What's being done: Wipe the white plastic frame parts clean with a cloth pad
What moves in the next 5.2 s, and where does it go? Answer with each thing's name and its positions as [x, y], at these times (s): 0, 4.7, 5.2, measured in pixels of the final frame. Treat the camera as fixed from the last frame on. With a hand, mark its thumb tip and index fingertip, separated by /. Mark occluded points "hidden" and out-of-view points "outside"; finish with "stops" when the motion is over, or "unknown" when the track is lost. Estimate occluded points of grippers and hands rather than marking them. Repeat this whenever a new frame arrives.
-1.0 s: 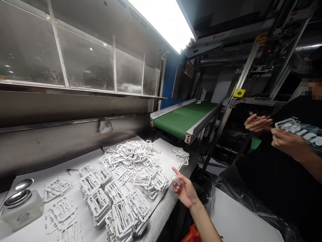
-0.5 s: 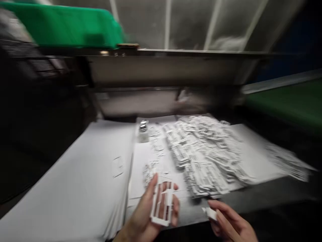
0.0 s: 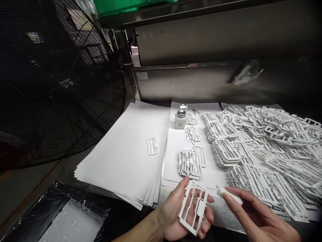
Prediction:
white plastic frame: [193, 207] [195, 201] [193, 200]
left hand: [183, 175]/[213, 201] [186, 173]/[211, 191] [186, 174]/[210, 191]

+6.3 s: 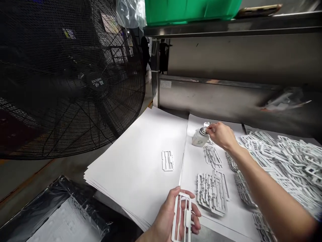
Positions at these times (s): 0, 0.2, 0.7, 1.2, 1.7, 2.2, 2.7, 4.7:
small white cloth pad: [207, 129] [206, 128] [205, 128] [219, 132] [247, 186] [237, 210] [243, 225] outside
white plastic frame: [182, 218] [183, 216] [185, 182] [191, 191] [198, 203] [206, 217] [201, 217] outside
white plastic frame: hidden hidden hidden hidden [222, 195] [232, 227] [230, 229] [214, 216]
left hand: [178, 185]/[193, 197] [181, 184]/[193, 196] [197, 183]/[198, 183] [224, 181]/[214, 174] [229, 187]/[221, 183] [242, 218]/[224, 208] [225, 208]/[212, 201] [208, 196]/[229, 211]
right hand: [205, 129]/[208, 130] [204, 130]/[208, 129] [204, 128]/[208, 128] [218, 131]/[220, 132] [253, 189]/[248, 184] [239, 212]/[236, 205] [251, 235]/[248, 227] outside

